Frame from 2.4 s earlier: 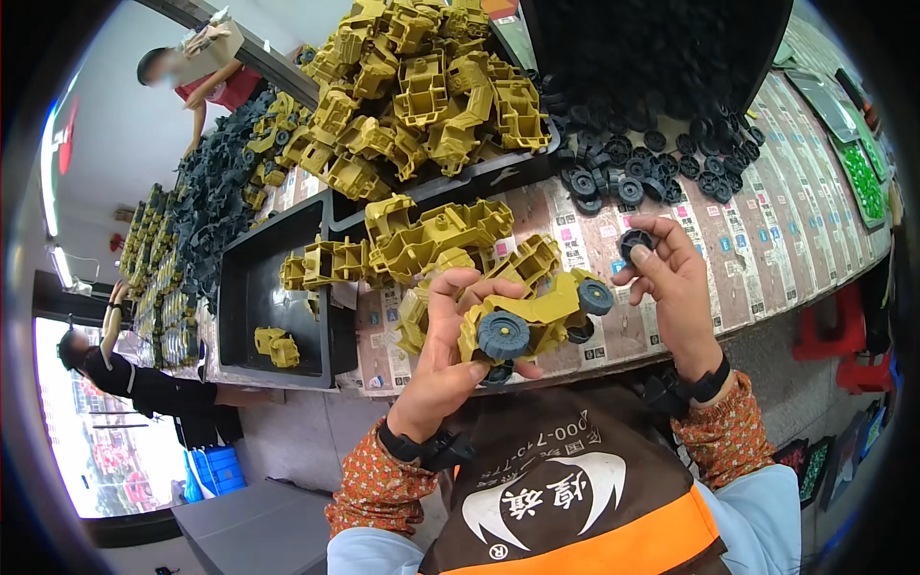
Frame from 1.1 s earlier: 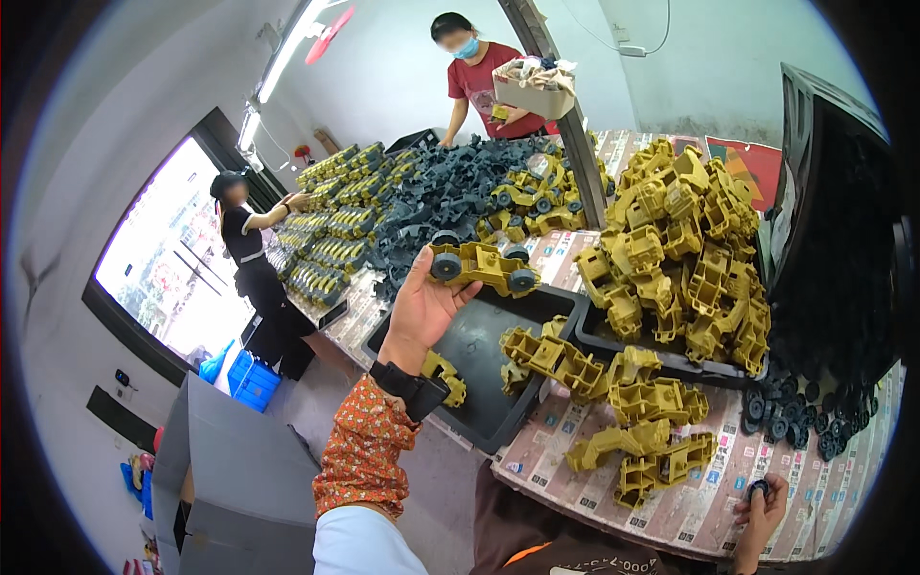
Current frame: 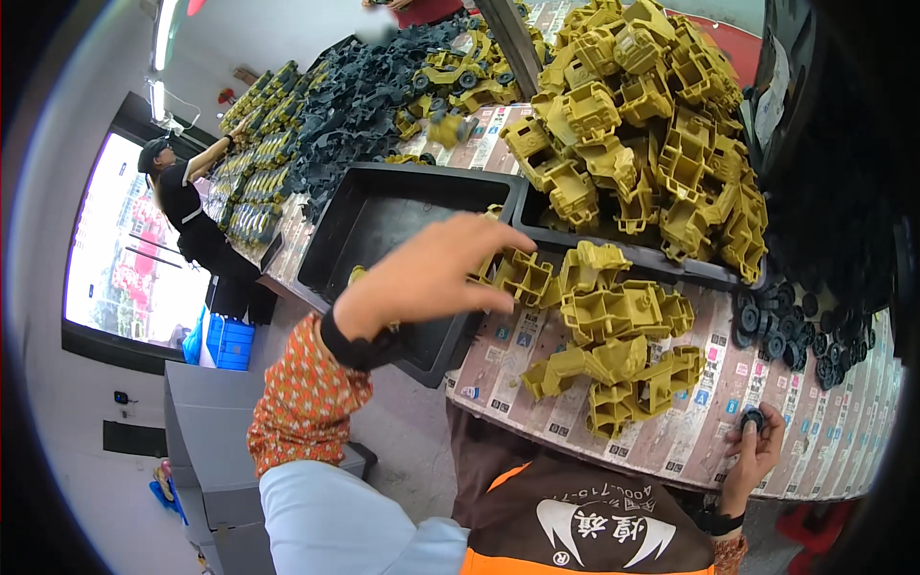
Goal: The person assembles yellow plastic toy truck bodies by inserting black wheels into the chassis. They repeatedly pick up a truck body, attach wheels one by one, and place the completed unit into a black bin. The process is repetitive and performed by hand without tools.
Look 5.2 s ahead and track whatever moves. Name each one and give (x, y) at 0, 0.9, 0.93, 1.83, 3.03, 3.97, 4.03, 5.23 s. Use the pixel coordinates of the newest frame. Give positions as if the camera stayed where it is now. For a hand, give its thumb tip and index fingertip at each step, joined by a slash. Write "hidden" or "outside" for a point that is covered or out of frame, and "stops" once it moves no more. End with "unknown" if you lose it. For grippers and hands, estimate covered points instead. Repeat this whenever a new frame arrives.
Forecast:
yellow toy truck body: (523, 277) (640, 455) (643, 457) (643, 461) (648, 410) (659, 404) (653, 409) (657, 427)
black toy wheel: (752, 423) (692, 412) (690, 408) (675, 424) (670, 327) hidden hidden (627, 402)
black toy wheel: hidden hidden hidden hidden (673, 439) hidden hidden (640, 494)
black toy wheel: hidden hidden hidden hidden hidden (746, 323) (743, 318) (687, 420)
left hand: (503, 292)/(521, 247) (635, 430)/(654, 401) (639, 433)/(654, 400) (659, 448)/(650, 384) (658, 387)/(642, 333) (671, 389)/(645, 299) (656, 386)/(641, 304) (622, 410)/(631, 361)
right hand: (752, 423)/(762, 406) (690, 416)/(698, 394) (689, 414)/(696, 392) (675, 456)/(690, 418) (677, 460)/(681, 412) (753, 345)/(755, 309) (757, 333)/(757, 298) (684, 440)/(701, 404)

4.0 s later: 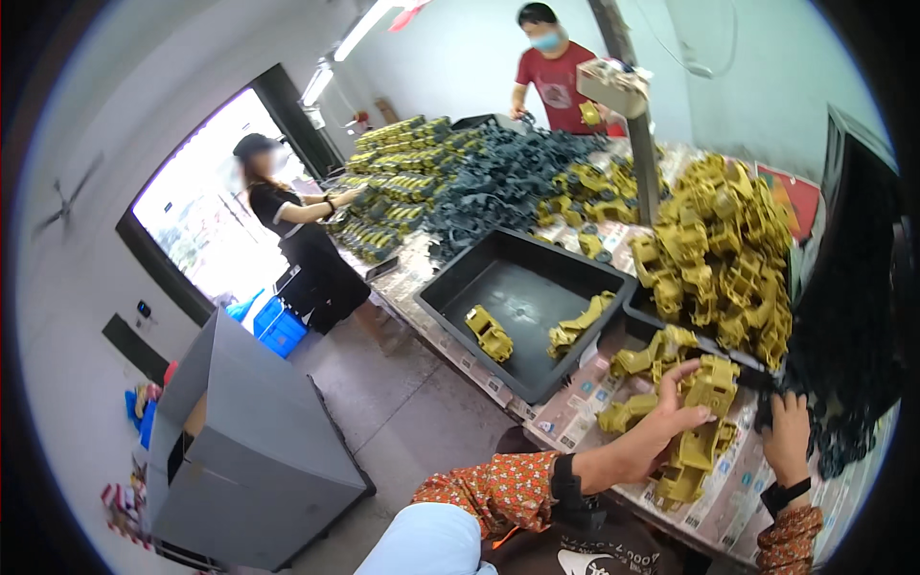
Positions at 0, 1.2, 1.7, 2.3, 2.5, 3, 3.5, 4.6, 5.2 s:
yellow toy truck body: (699, 428) (694, 455) (664, 464) (673, 479) (670, 488) (669, 485) (656, 494) (669, 411) (666, 413)
black toy wheel: hidden (676, 438) (679, 438) (682, 438) (676, 449) (676, 443) hidden hidden (647, 376)
black toy wheel: hidden (672, 514) (613, 499) (623, 520) (619, 525) (622, 532) hidden hidden hidden
black toy wheel: (765, 413) (715, 462) (711, 458) (709, 459) (709, 467) (707, 459) (695, 472) (693, 366) (692, 372)
left hand: (703, 408)/(698, 365) (675, 434)/(681, 415) (664, 416)/(691, 452) (680, 453)/(689, 467) (678, 464)/(686, 467) (681, 470)/(688, 466) (674, 480)/(674, 439) (685, 404)/(677, 368) (687, 417)/(655, 347)
right hand: (774, 426)/(778, 396) (711, 478)/(727, 451) (707, 474)/(719, 443) (702, 479)/(717, 444) (699, 506)/(722, 450) (703, 492)/(715, 448) (693, 508)/(715, 453) (706, 468)/(711, 439) (695, 475)/(698, 447)

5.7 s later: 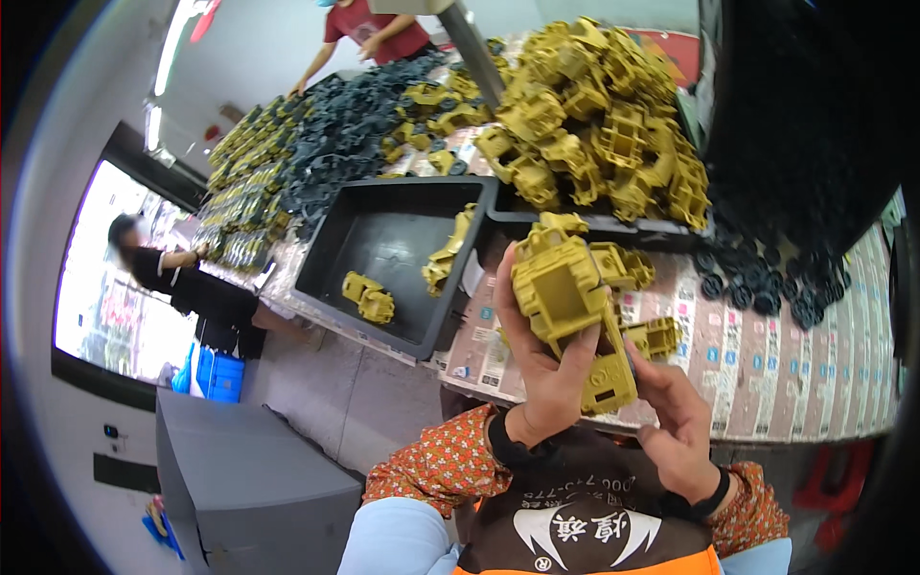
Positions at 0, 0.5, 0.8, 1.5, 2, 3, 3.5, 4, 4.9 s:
yellow toy truck body: (575, 319) (453, 183) (401, 106) hidden hidden hidden hidden hidden hidden
yellow toy truck body: (368, 298) (368, 298) (370, 300) (374, 304) (365, 261) (605, 384) (618, 397) (636, 408) (598, 370)
black toy wheel: hidden hidden hidden hidden hidden (730, 349) (673, 353) (673, 360) (637, 308)
left hand: (593, 320)/(507, 253) (435, 151)/(454, 159) (385, 105)/(388, 113) (377, 285)/(350, 274) (363, 248)/(371, 243) (588, 327)/(635, 340) (610, 351)/(641, 354) (638, 378)/(642, 347) (590, 323)/(628, 330)
right hand: (649, 430)/(633, 363) (699, 361)/(682, 339) (762, 393)/(755, 384) (744, 377)/(733, 373) (776, 352)/(771, 338) (729, 361)/(733, 331) (681, 370)/(675, 328) (674, 386)/(679, 340) (722, 288)/(718, 279)

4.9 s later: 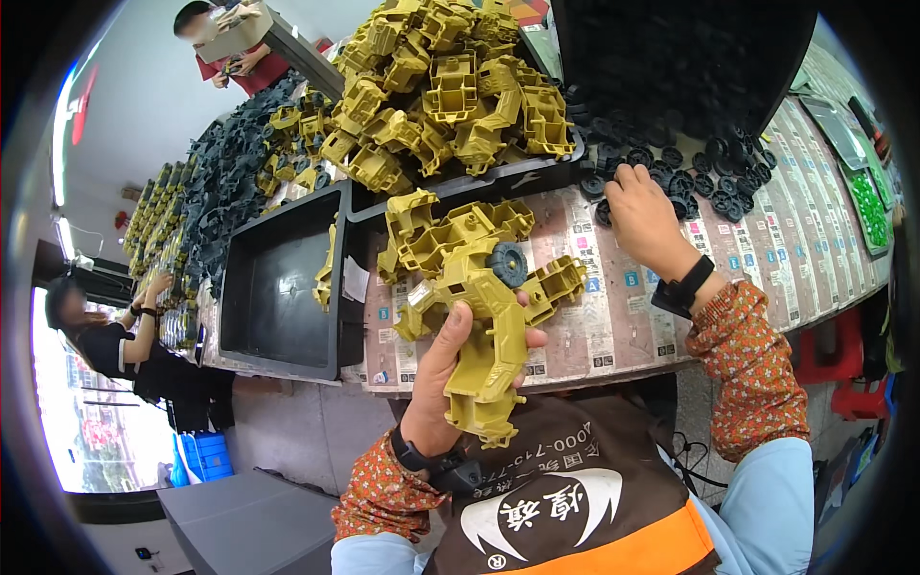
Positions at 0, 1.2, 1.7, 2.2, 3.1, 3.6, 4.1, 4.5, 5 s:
yellow toy truck body: (486, 342) (477, 310) (493, 314) (489, 337) (482, 317) (508, 338) (521, 343) (536, 345) (521, 342)
black toy wheel: (507, 264) (464, 240) (496, 257) (527, 265) (487, 289) (468, 300) (488, 311) (509, 326) (488, 303)
black toy wheel: (605, 213) (539, 336) (521, 367) (500, 402) hidden hidden hidden hidden hidden
black toy wheel: hidden hidden hidden hidden (561, 291) (538, 282) (549, 285) (559, 316) (545, 300)
left hand: (454, 298)/(510, 290) (488, 298)/(451, 262) (508, 310)/(457, 265) (468, 325)/(483, 276) (419, 282)/(493, 263) (513, 318)/(485, 270) (532, 326)/(487, 272) (556, 344)/(506, 276) (540, 334)/(495, 259)
right hand: (623, 208)/(615, 200) (559, 361)/(547, 317) (575, 357)/(547, 324) (591, 196)/(588, 180) (568, 306)/(558, 288) (548, 297)/(540, 289) (556, 295)/(547, 289) (581, 347)/(562, 306) (635, 221)/(627, 213)

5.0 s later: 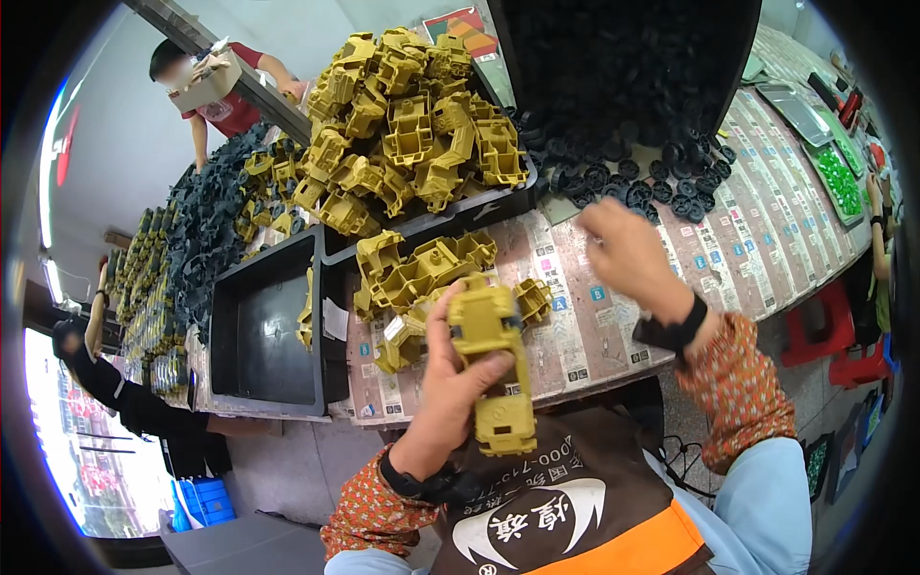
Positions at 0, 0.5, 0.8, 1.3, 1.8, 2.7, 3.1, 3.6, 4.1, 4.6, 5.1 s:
yellow toy truck body: (492, 365) (442, 338) (422, 327) (414, 328) (376, 337) hidden hidden hidden hidden hidden hidden
yellow toy truck body: (306, 309) (306, 309) (306, 309) (306, 309) (306, 309) (306, 309) (259, 282) (368, 361) (452, 351) (534, 376) (502, 353)
black toy wheel: (510, 323) (438, 276) (408, 268) (403, 273) (377, 285) hidden hidden hidden hidden hidden hidden
black toy wheel: (591, 230) (590, 238) (516, 331) (486, 354) hidden hidden hidden hidden hidden hidden hidden
black toy wheel: hidden hidden hidden hidden hidden hidden hidden (603, 195) (513, 300) stops
left hand: (508, 356)/(460, 290) (419, 316)/(452, 292) (424, 308)/(432, 290) (439, 321)/(395, 294) (399, 329)/(350, 290) (314, 287)/(306, 275) (253, 294)/(261, 270) (324, 344)/(369, 306) (444, 360)/(441, 310) (544, 441)/(566, 449) (496, 372)/(425, 323)
right hand: (595, 238)/(586, 230) (601, 239)/(587, 217) (527, 344)/(515, 317) (523, 375)/(503, 334) (522, 389)/(472, 347) (635, 305)/(617, 288) (642, 200)/(640, 188) (607, 209)/(602, 182) (524, 312)/(504, 276) (531, 336)/(506, 315) (512, 324)/(502, 286)

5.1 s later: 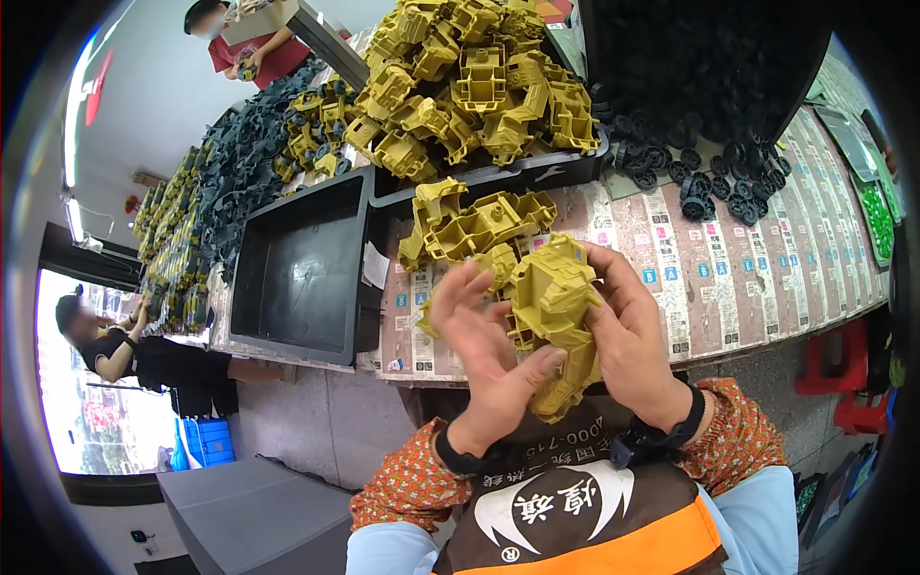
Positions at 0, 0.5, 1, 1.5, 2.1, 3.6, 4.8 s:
yellow toy truck body: (558, 319) (519, 321) (533, 338) (549, 340) (509, 315) (483, 289) (562, 279)
black toy wheel: (579, 261) (578, 260) (567, 288) (548, 271) (526, 251) (486, 234) hidden
black toy wheel: hidden hidden hidden hidden (699, 205) (557, 318) (487, 297)
left hand: (555, 337)/(487, 275) (523, 312)/(516, 276) (542, 328)/(515, 279) (567, 340)/(532, 282) (508, 291)/(516, 267) (525, 302)/(470, 260) (531, 296)/(509, 207)
right hand: (576, 290)/(569, 249) (583, 285)/(578, 235) (575, 310)/(562, 262) (599, 351)/(579, 277) (708, 210)/(706, 193) (587, 367)/(560, 298) (647, 292)/(622, 281)

